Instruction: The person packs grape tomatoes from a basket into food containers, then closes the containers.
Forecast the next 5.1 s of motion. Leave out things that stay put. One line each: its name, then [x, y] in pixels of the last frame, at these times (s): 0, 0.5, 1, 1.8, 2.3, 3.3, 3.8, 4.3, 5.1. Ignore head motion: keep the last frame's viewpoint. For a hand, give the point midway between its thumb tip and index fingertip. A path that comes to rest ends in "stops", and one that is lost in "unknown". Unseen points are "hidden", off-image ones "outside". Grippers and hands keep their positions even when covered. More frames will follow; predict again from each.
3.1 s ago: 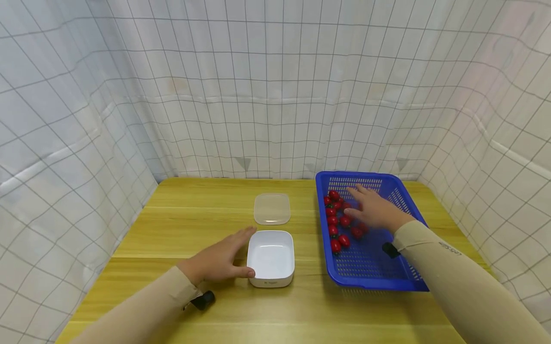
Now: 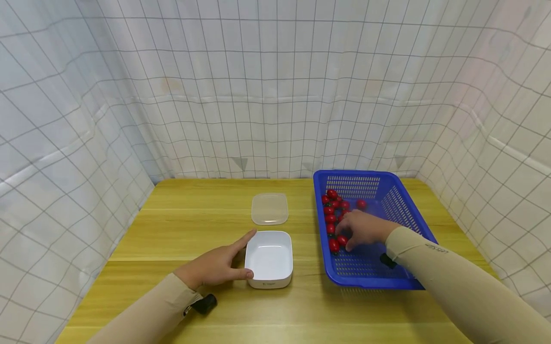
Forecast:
red grape tomato: [342, 241] [341, 239] [346, 230] [344, 219] [331, 216] [288, 230] [278, 238] [275, 239] [276, 264]
right hand: [333, 243] [333, 243] [336, 234] [333, 222] [319, 221] [278, 235] [269, 242] [265, 243] [263, 245]

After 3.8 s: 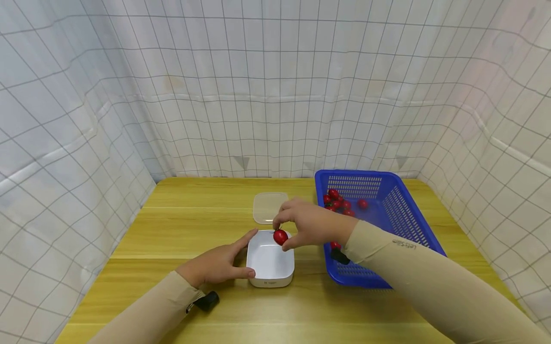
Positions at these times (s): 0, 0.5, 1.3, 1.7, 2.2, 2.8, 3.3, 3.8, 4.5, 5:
red grape tomato: [280, 237] [276, 238] [277, 262] stops
right hand: [270, 241] [266, 242] [264, 244] [265, 241] [286, 229] [315, 219] [326, 229] [329, 241] [327, 246] [326, 248]

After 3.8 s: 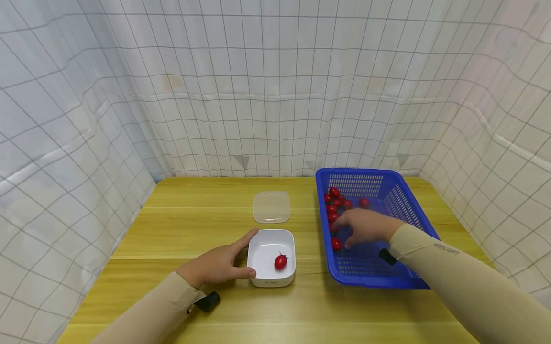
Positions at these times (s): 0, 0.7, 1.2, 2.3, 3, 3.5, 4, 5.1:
red grape tomato: [337, 245] [337, 245] [337, 247] [338, 244] [341, 225] [334, 216] [313, 219] [276, 236]
right hand: [330, 240] [328, 246] [327, 248] [329, 245] [332, 227] [325, 219] [304, 222] [267, 239]

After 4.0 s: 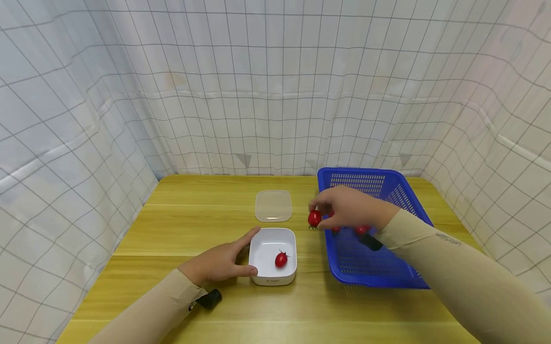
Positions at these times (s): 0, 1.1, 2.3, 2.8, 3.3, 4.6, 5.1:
red grape tomato: [314, 218] [277, 234] [274, 237] [262, 271] stops
right hand: [305, 221] [269, 238] [265, 240] [265, 238] [287, 213] [343, 210] [353, 219]

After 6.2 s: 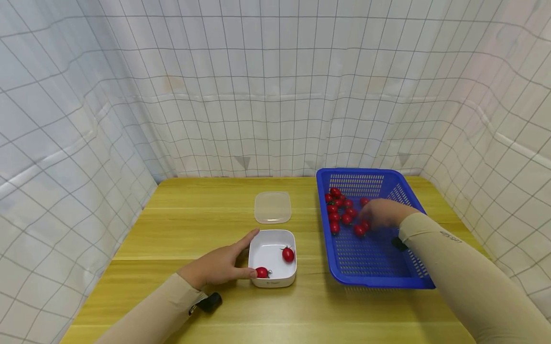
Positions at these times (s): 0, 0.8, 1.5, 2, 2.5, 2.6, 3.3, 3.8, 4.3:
red grape tomato: [365, 226] [361, 226] [360, 227] [361, 225] [363, 220] [363, 218] [358, 207] [345, 202] [322, 210]
right hand: [356, 227] [355, 227] [352, 229] [354, 227] [354, 223] [354, 221] [348, 209] [334, 206] [311, 214]

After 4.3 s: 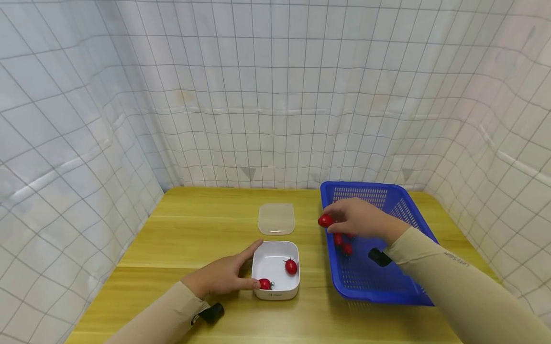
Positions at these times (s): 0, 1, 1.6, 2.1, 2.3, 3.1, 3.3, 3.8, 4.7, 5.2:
red grape tomato: [325, 221] [278, 249] [272, 255] [278, 283] stops
right hand: [315, 224] [269, 252] [264, 256] [281, 237] [302, 223] [341, 238] [342, 244] [341, 248] [339, 254] [337, 257]

